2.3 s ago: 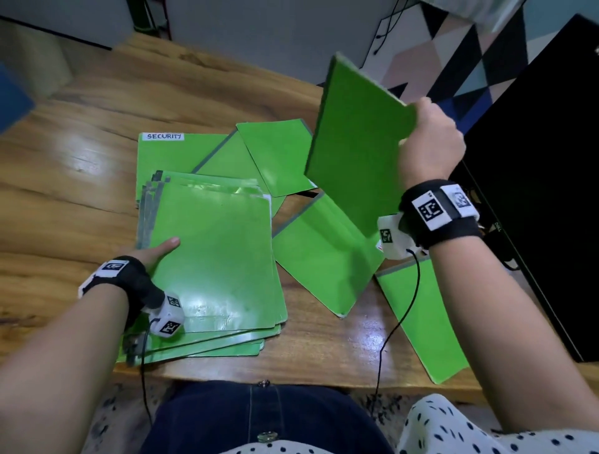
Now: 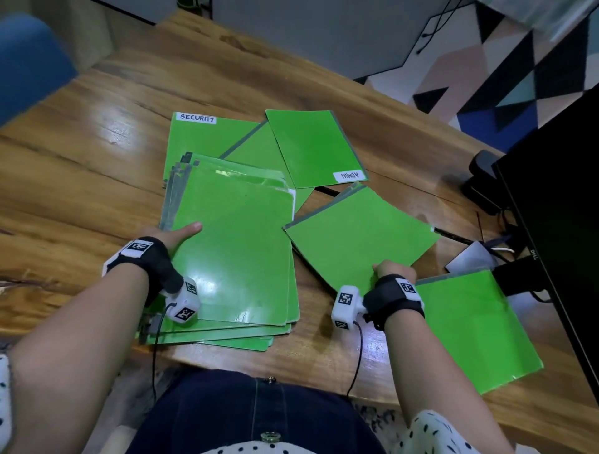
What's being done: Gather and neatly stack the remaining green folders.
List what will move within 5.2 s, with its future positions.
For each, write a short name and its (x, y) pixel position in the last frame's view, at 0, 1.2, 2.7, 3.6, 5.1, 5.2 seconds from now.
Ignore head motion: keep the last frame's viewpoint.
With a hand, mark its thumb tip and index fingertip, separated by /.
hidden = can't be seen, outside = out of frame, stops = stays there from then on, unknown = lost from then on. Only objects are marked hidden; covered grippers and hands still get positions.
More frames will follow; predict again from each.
thick stack of green folders: (227, 255) (242, 259) (228, 258) (232, 259) (335, 258) (337, 266)
plain green folder with grey spine: (360, 239) (263, 257) (240, 256) hidden hidden hidden
plain green folder with grey spine: (473, 328) (473, 328) (361, 250) (249, 254) (346, 254) (347, 261)
left hand: (210, 249)/(178, 234) (197, 272)/(217, 236) (198, 241)/(156, 250) (188, 219)/(159, 245) (286, 201)/(259, 202) (271, 204)/(251, 177)
right hand: (380, 265)/(385, 268) (301, 278)/(317, 258) (368, 291)/(401, 297) (302, 289)/(307, 289) (366, 251)/(375, 263) (366, 256)/(378, 274)

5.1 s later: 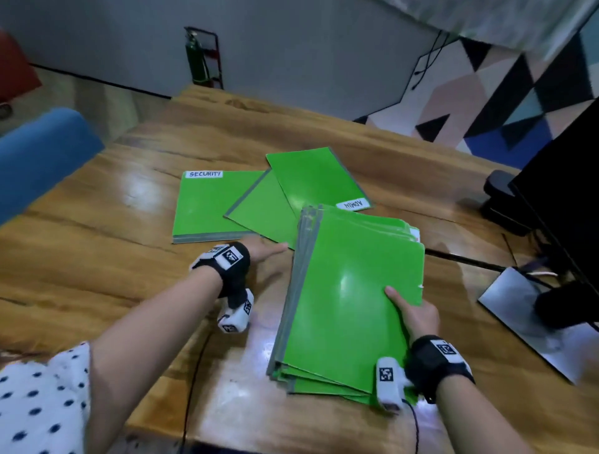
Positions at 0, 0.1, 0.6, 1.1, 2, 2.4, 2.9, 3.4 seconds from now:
thick stack of green folders: (350, 301) (354, 310) (365, 310) (369, 319) stops
plain green folder with grey spine: (354, 301) (358, 308) (368, 308) (372, 320) stops
plain green folder with grey spine: (269, 210) (272, 212) (268, 224) (268, 253) (263, 176) (222, 252) (236, 273) (226, 275)
green folder labelled SECURITY: (215, 204) (215, 204) (198, 243) (183, 278) (139, 301) stops
left hand: (291, 245)/(266, 249) (278, 250)/(257, 225) (271, 295)/(259, 268) (241, 282)/(202, 266) (216, 191)/(204, 173) (230, 293)/(230, 292) (226, 332)/(224, 282) (155, 309)/(202, 290)
right hand: (382, 291)/(395, 303) (384, 296)/(401, 315) (395, 300)/(420, 317) (401, 312)/(430, 332) stops

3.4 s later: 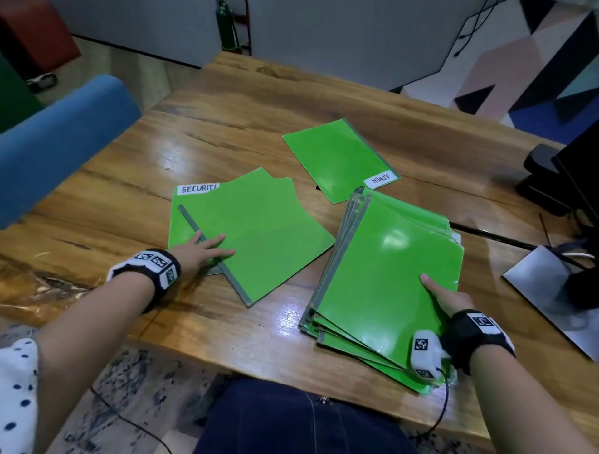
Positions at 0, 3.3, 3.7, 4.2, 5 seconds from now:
thick stack of green folders: (387, 284) (387, 283) (382, 286) (379, 292) (385, 297)
plain green folder with grey spine: (390, 283) (391, 281) (385, 284) (381, 290) hidden
plain green folder with grey spine: (256, 234) (249, 222) (272, 134) (328, 136) (333, 220)
green folder labelled SECURITY: (208, 213) (233, 218) (274, 158) (257, 246) (347, 304)
left hand: (193, 261)/(234, 248) (241, 252)/(228, 243) (253, 123)/(234, 103) (313, 78)/(302, 68) (311, 182)/(306, 155)
right hand: (418, 278)/(450, 299) (419, 280)/(453, 301) (412, 280)/(443, 302) (413, 282)/(443, 303) (426, 286)/(431, 306)

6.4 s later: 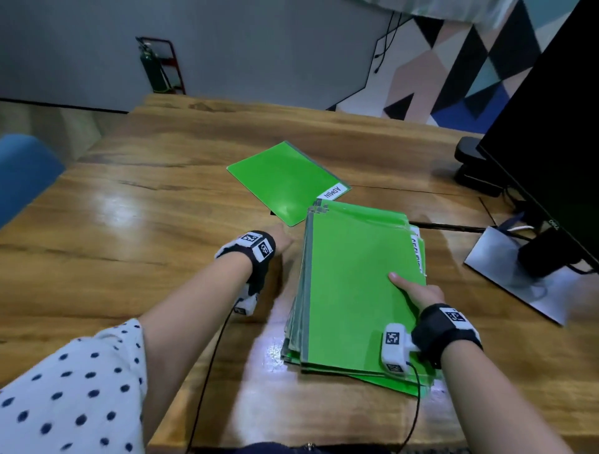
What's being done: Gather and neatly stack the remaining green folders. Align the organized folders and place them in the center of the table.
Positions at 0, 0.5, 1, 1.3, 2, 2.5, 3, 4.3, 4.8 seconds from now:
thick stack of green folders: (358, 292) (359, 293) (361, 289) (362, 289) (361, 288) (355, 298) (344, 296) (329, 206) (329, 193)
green folder labelled ADMIN: (287, 181) (286, 184) (228, 254) (213, 274) (189, 298) (286, 149) (318, 303) (322, 233) (330, 217)
left hand: (292, 240)/(280, 231) (297, 240)/(291, 220) (282, 292)/(281, 288) (257, 302)/(237, 263) (210, 264)/(191, 239) (269, 110)/(255, 100) (286, 255)/(272, 248) (264, 140)/(250, 138) (254, 133)/(260, 113)
right hand: (387, 278)/(416, 295) (385, 277)/(410, 291) (384, 276)/(413, 290) (383, 276)/(412, 291) (382, 274)/(415, 288) (378, 277)/(411, 293) (381, 268)/(400, 297) (396, 169)/(413, 173) (402, 132)/(398, 140)

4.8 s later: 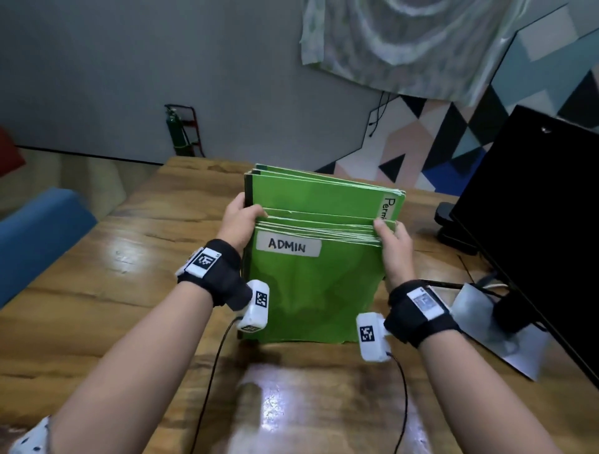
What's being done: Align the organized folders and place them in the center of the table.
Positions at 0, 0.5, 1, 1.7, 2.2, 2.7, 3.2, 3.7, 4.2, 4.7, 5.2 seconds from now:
thick stack of green folders: (318, 260) (317, 263) (317, 261) (311, 260) (315, 258) (315, 260) (314, 259) (314, 258) (316, 262) (317, 261) (339, 316)
green folder labelled ADMIN: (314, 286) (312, 291) (312, 291) (306, 290) (313, 293) (312, 293) (312, 295) (311, 291) (311, 292) (312, 289) (340, 319)
left hand: (263, 215)/(268, 201) (254, 216)/(269, 208) (250, 202)/(268, 207) (268, 213)/(265, 210) (229, 196)/(260, 203) (256, 224)/(261, 208) (261, 211)/(268, 220) (242, 203)/(269, 213) (275, 323)/(260, 280) (272, 316)/(260, 285) (313, 330)/(285, 322)
right hand: (372, 217)/(372, 220) (382, 226)/(367, 225) (394, 217)/(359, 218) (312, 188)/(315, 166) (375, 216)/(365, 221) (376, 229)/(366, 225) (380, 229)/(365, 229) (344, 261)/(371, 241) (343, 294)/(361, 274) (333, 301)/(354, 290) (369, 328)/(384, 333)

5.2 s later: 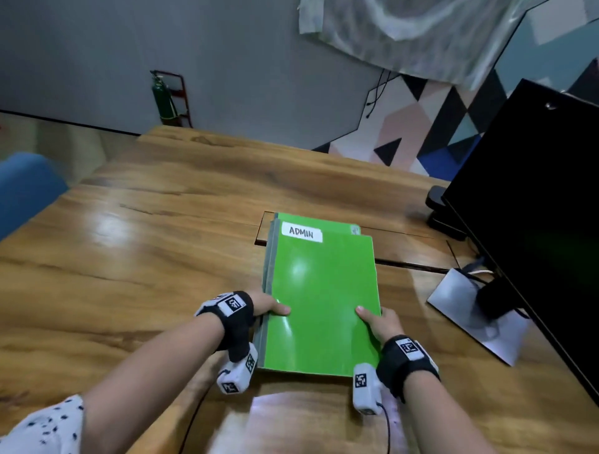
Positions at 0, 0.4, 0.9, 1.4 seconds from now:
thick stack of green folders: (321, 297) (344, 297) (346, 279) (346, 276)
green folder labelled ADMIN: (321, 300) (344, 299) (346, 281) (346, 277)
left hand: (291, 310)/(264, 301) (317, 301)/(289, 292) (325, 278)/(296, 273) (325, 266)/(289, 258)
right hand: (351, 309)/(366, 315) (377, 308)/(399, 312) (375, 288)/(393, 294) (378, 270)/(401, 266)

